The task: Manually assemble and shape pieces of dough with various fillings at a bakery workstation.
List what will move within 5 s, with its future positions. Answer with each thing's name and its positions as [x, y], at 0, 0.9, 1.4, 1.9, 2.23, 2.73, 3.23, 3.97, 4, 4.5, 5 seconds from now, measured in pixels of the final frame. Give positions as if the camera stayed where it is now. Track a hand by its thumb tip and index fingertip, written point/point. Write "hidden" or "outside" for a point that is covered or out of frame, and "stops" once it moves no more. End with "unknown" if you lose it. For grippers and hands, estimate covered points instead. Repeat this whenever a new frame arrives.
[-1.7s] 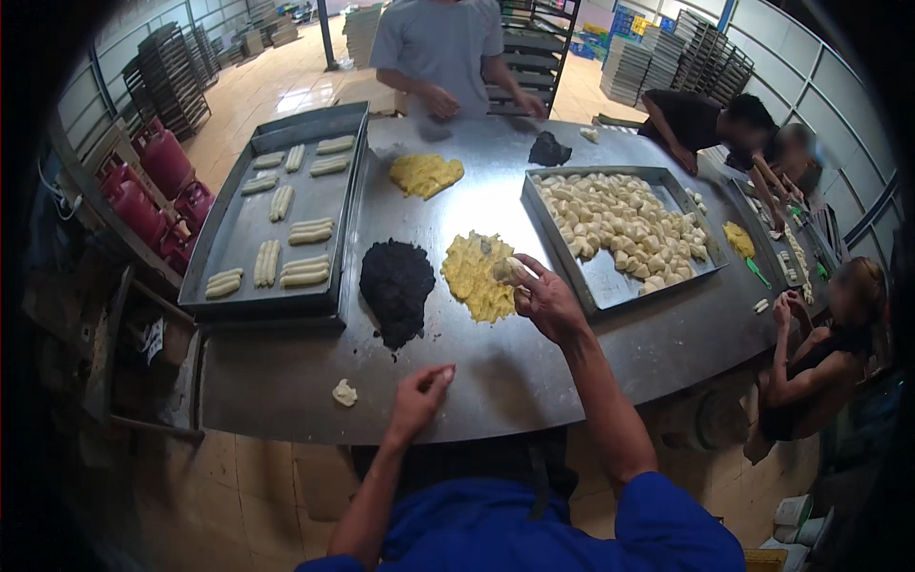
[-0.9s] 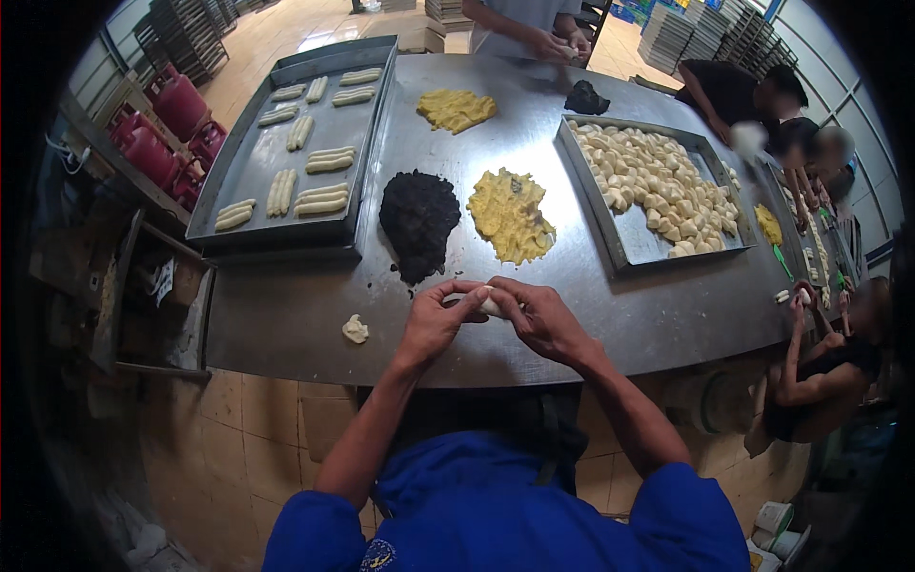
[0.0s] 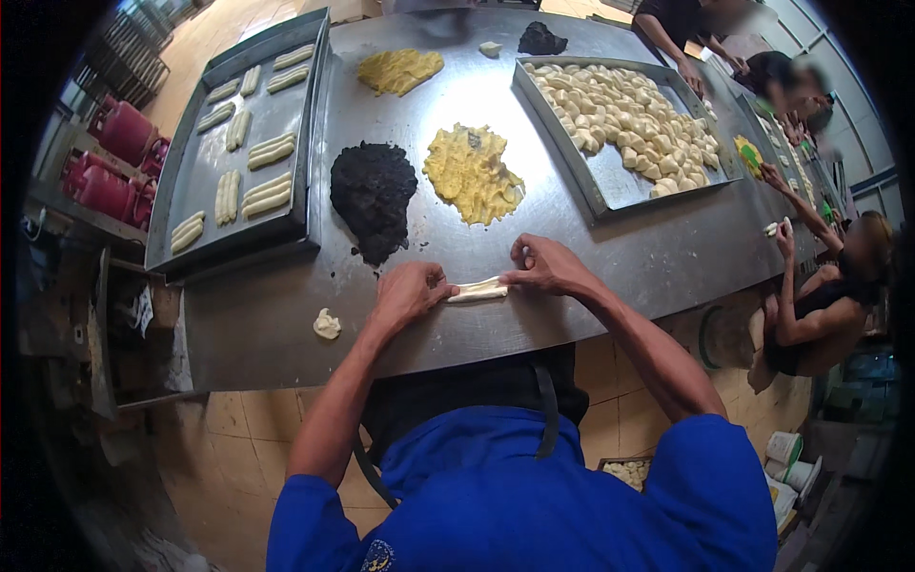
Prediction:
pale dough piece: hidden hidden hidden hidden hidden hidden hidden [461, 254] [459, 260] [417, 275] [417, 212]
left hand: [460, 290]/[434, 289] [474, 296]/[434, 288] [473, 285]/[428, 281] [469, 281]/[426, 279] [468, 275]/[428, 270] [419, 290]/[405, 286] [383, 337]/[380, 336] [456, 266]/[454, 251] [454, 268]/[451, 256] [426, 310]/[401, 272] [411, 316]/[398, 294]
right hand: [500, 282]/[518, 262] [491, 287]/[512, 266] [485, 278]/[506, 260] [481, 273]/[503, 259] [484, 271]/[502, 254] [576, 155]/[577, 151] [643, 193]/[663, 182] [470, 274]/[469, 259] [467, 276]/[465, 263] [424, 265]/[416, 250] [406, 226]/[409, 189]

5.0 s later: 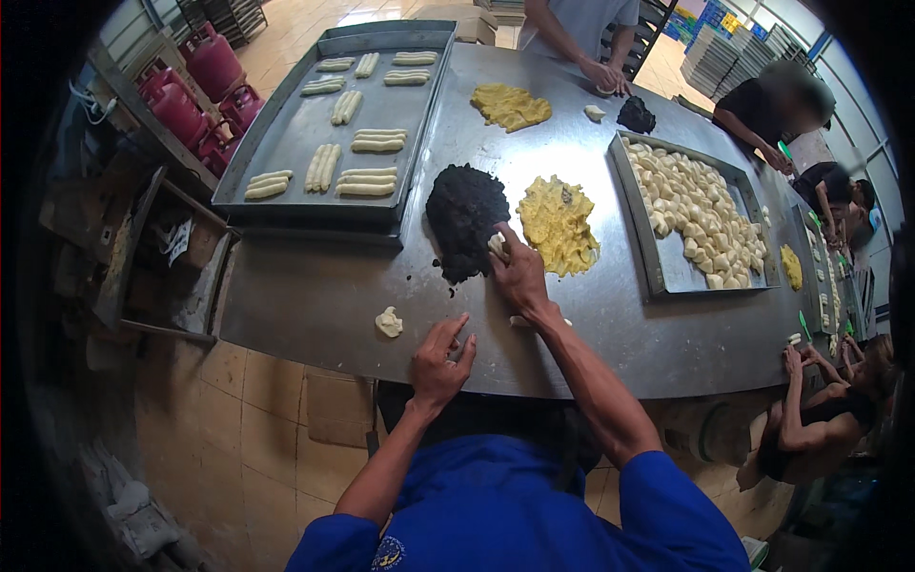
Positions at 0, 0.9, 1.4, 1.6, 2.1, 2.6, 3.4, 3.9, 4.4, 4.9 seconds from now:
pale dough piece: [497, 246] [504, 298] [523, 330] [520, 373] [530, 365] [532, 365] [539, 364] [539, 361] [528, 356] [529, 354]
left hand: [470, 340]/[465, 316] [467, 291]/[491, 294] [510, 317]/[511, 314] [520, 358]/[520, 364] [509, 361]/[487, 350] [524, 364]/[487, 348] [527, 365]/[482, 349] [526, 360]/[481, 349] [523, 350]/[479, 339] [522, 348]/[474, 335]
right hand: [484, 256]/[497, 223] [531, 286]/[512, 289] [525, 335]/[523, 319] [529, 373]/[527, 357] [549, 365]/[574, 349] [539, 361]/[560, 354] [543, 360]/[561, 349] [538, 354]/[557, 352] [538, 347]/[558, 348] [541, 347]/[563, 346]

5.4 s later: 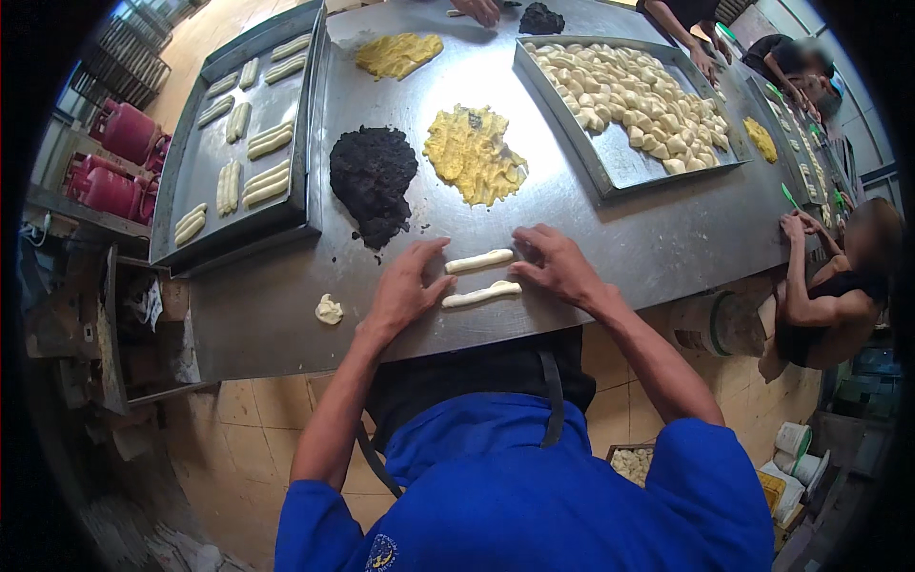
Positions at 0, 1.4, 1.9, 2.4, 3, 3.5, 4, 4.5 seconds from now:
pale dough piece: [482, 293] [484, 294] [480, 261] stops
pale dough piece: hidden hidden hidden hidden [666, 147] [621, 131] [472, 260] [511, 160]
left hand: [453, 275]/[446, 247] [462, 309]/[454, 281] [451, 254]/[457, 238] [468, 272]/[461, 242] [467, 275]/[452, 231] [439, 305]/[433, 277] [476, 269]/[467, 236] [445, 304]/[428, 270]
right hand: [515, 264]/[516, 242] [508, 303]/[509, 279] [510, 248]/[510, 240] [516, 266]/[518, 244] [650, 142]/[657, 134] [612, 138]/[621, 133] [481, 275]/[477, 258] [504, 168]/[511, 147]

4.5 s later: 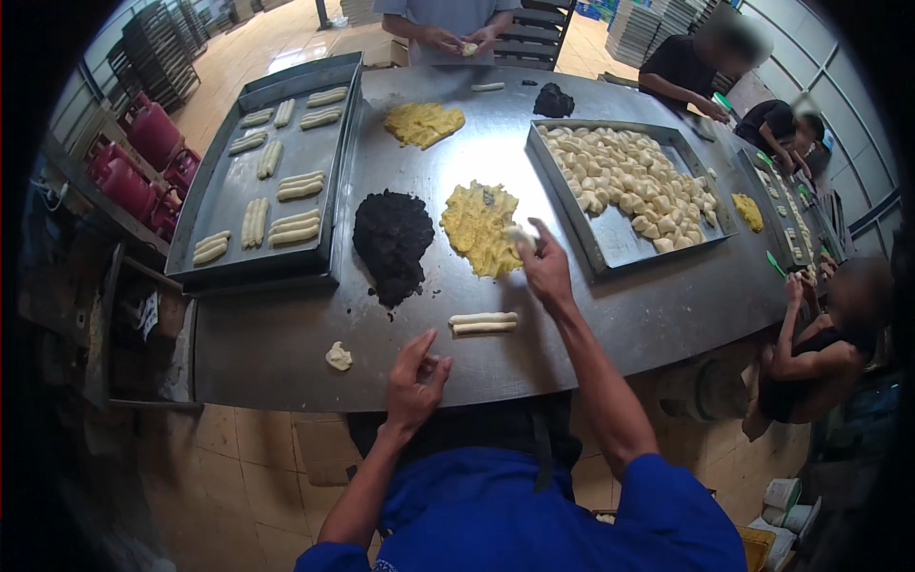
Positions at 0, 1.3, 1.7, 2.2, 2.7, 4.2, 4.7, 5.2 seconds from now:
pale dough piece: [519, 237] [477, 283] [468, 303] [481, 382] [482, 373] [471, 376] [480, 375] [486, 381]
left hand: [449, 363]/[437, 331] [432, 263]/[470, 268] [461, 301]/[455, 279] [485, 369]/[485, 369] [449, 374]/[436, 363] [452, 376]/[448, 359] [466, 369]/[462, 359] [474, 380]/[462, 376]
right hand: [512, 244]/[520, 225] [498, 268]/[482, 272] [478, 302]/[475, 295] [490, 375]/[489, 373] [513, 357]/[529, 348] [487, 368]/[482, 363] [495, 370]/[496, 354] [496, 376]/[505, 366]

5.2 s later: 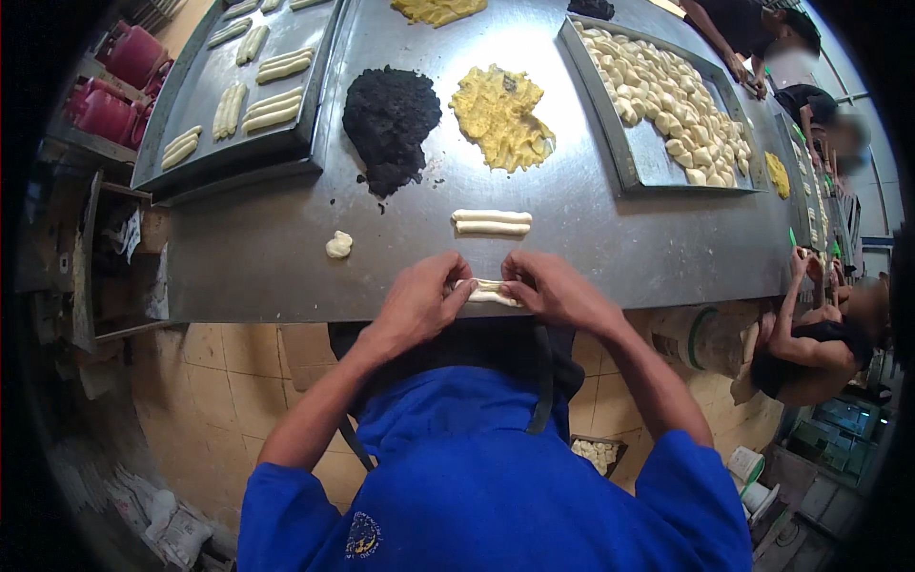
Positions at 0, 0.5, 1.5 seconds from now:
left hand: [474, 290]/[459, 283] [466, 284]/[447, 277] [480, 289]/[436, 276]
right hand: [499, 286]/[510, 276] [517, 283]/[540, 269] [499, 288]/[521, 268]

